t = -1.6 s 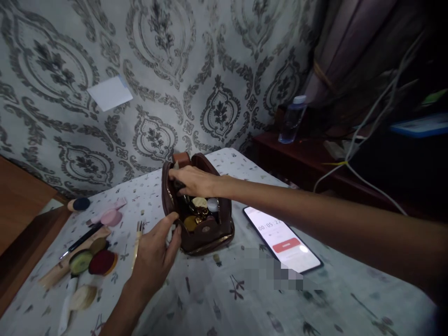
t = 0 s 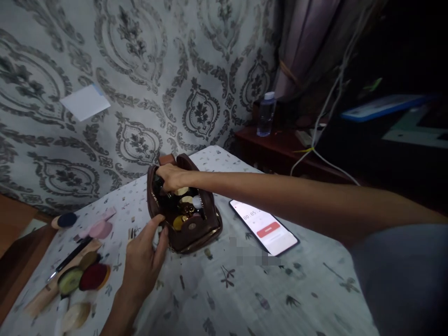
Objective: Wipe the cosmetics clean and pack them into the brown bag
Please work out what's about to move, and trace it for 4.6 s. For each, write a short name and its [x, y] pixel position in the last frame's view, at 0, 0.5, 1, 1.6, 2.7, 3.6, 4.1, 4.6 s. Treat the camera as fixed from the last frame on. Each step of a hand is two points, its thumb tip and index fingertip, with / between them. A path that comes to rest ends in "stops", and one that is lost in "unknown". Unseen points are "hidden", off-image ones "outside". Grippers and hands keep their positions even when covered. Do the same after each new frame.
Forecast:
pink tube with silver cap: [105, 217] [105, 217] [105, 217] [105, 217] [105, 217] [105, 217] [127, 241] [169, 287]
dark green bottle: [161, 185] [162, 187] [166, 191] [166, 191] hidden hidden [168, 197] [168, 197]
left hand: [166, 229]/[166, 219] [165, 227]/[165, 219] [165, 229]/[165, 218] [164, 230]/[166, 217] [19, 305]/[31, 290] [91, 230]/[85, 231] unknown
right hand: [165, 195]/[162, 186] [171, 197]/[162, 187] [174, 201]/[165, 192] [171, 201]/[167, 192] [153, 263]/[147, 265] [152, 327]/outside [144, 308]/[146, 286] [162, 303]/[163, 298]

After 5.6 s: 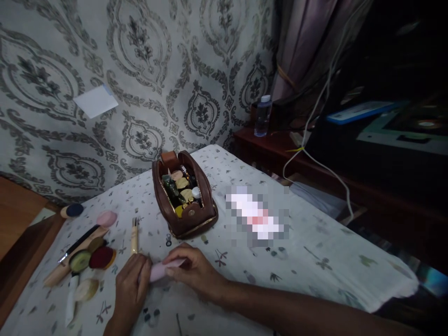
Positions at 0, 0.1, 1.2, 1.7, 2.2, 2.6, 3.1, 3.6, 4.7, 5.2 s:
pink tube with silver cap: [164, 270] [163, 271] [164, 290] [156, 281] [171, 261] [182, 256] [161, 283] [167, 282] [156, 287] [166, 283]
white wipe: hidden hidden [150, 270] [134, 273] [180, 302] [163, 295] [144, 287] hidden hidden hidden
left hand: [148, 261]/[151, 268] [149, 260]/[150, 273] [147, 254]/[149, 263] [128, 246]/[143, 245] [163, 269]/[153, 248] [184, 272]/[170, 244] [148, 289]/[157, 266] [163, 284]/[166, 268] [142, 276]/[143, 272] [162, 273]/[164, 279]
right hand: [163, 274]/[160, 266] [165, 281]/[161, 271] [173, 320]/[154, 290] [159, 305]/[151, 283] [169, 263]/[161, 245] [187, 241]/[171, 230] [170, 285]/[168, 272] [179, 288]/[172, 279] [171, 293]/[171, 280] [173, 290]/[174, 280]

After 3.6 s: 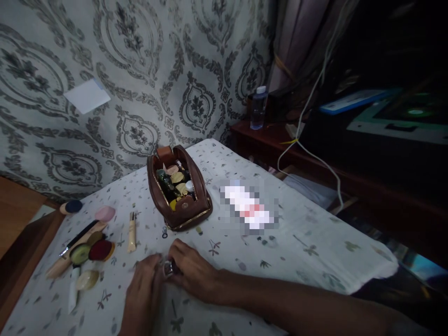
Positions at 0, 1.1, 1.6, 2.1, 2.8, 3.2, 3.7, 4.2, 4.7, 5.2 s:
pink tube with silver cap: [162, 270] [153, 275] [163, 271] [152, 280] [149, 291] [143, 286] [161, 285] [143, 294] [117, 318] [144, 296]
white wipe: hidden hidden hidden hidden hidden [102, 302] [107, 306] [113, 311] hidden hidden
left hand: [159, 273]/[163, 257] [140, 265]/[141, 262] [158, 262]/[161, 268] [136, 263]/[138, 271] [130, 276]/[129, 286] [92, 278]/[96, 298] [155, 270]/[156, 280] [109, 276]/[103, 305] [160, 268]/[160, 275] [128, 284]/[131, 303]
right hand: [174, 275]/[168, 268] [167, 280]/[167, 268] [170, 278]/[170, 269] [163, 281]/[169, 275] [162, 295]/[164, 287] [169, 279]/[162, 275] [169, 286]/[169, 280] [160, 293]/[164, 284] [170, 283]/[164, 284] [159, 295]/[155, 280]

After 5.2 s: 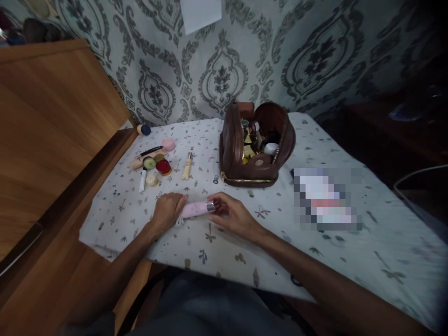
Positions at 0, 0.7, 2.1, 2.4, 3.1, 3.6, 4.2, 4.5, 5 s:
pink tube with silver cap: [195, 209] [200, 207] [297, 138] [350, 110] [268, 108] [262, 119] [258, 122] [261, 121] [259, 128]
white wipe: hidden hidden [284, 59] [262, 98] hidden hidden hidden hidden hidden
left hand: [185, 196]/[181, 209] [196, 203]/[190, 207] outside/[292, 59] [282, 75]/[277, 88] [234, 170]/[244, 165] [235, 171]/[245, 165] [239, 170]/[248, 164] [242, 170]/[249, 165] [243, 169]/[238, 164]
right hand: [210, 214]/[208, 204] [211, 203]/[213, 198] [294, 126]/[266, 119] [347, 65]/[336, 68] [261, 87]/[258, 88] [260, 104]/[258, 103] [260, 108]/[257, 114] [267, 105]/[261, 114] [266, 120]/[264, 132]

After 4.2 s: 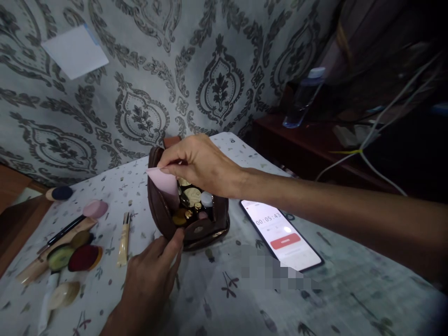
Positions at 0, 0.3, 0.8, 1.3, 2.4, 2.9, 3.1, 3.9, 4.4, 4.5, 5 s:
pink tube with silver cap: [167, 188] [171, 187] [172, 197] [169, 190] [175, 193] [175, 187] [174, 190] [174, 187] [174, 184] stops
left hand: [173, 248]/[183, 231] [177, 250]/[185, 234] [181, 238]/[177, 226] [185, 238]/[183, 231] [181, 249]/[187, 229] [178, 251]/[186, 232] [179, 252]/[187, 232] [180, 252]/[188, 232] [180, 252]/[186, 232] [180, 253]/[186, 233] [141, 249]/[140, 232]
right hand: [164, 169]/[162, 178] [169, 166]/[167, 176] [175, 185]/[180, 197] [171, 174]/[168, 184] [164, 174]/[166, 179] [176, 177]/[165, 172] [174, 181]/[166, 184] [177, 187]/[159, 172] [173, 191]/[170, 185] [174, 205]/[180, 209] [165, 230]/[171, 239]

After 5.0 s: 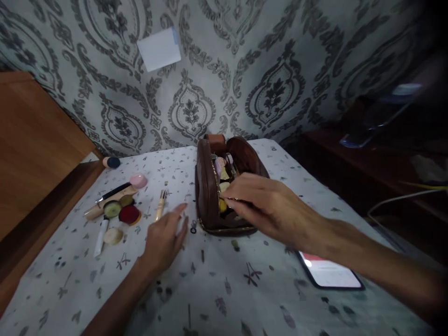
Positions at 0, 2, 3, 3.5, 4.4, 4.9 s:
slim beige tube with silver cap: [160, 206] [164, 255] [162, 243] [158, 250] [172, 228] [165, 253]
white wipe: hidden [146, 249] [166, 268] [143, 252] [174, 239] [155, 224]
left hand: [185, 219]/[186, 205] [157, 219]/[157, 216] [168, 227]/[167, 241] [145, 216]/[142, 229] [175, 236]/[177, 225] [154, 211]/[160, 219]
right hand: [226, 203]/[225, 214] [163, 277]/[159, 264] [170, 254]/[161, 256] [160, 272]/[156, 256] [175, 254]/[175, 249] [160, 266]/[161, 251]

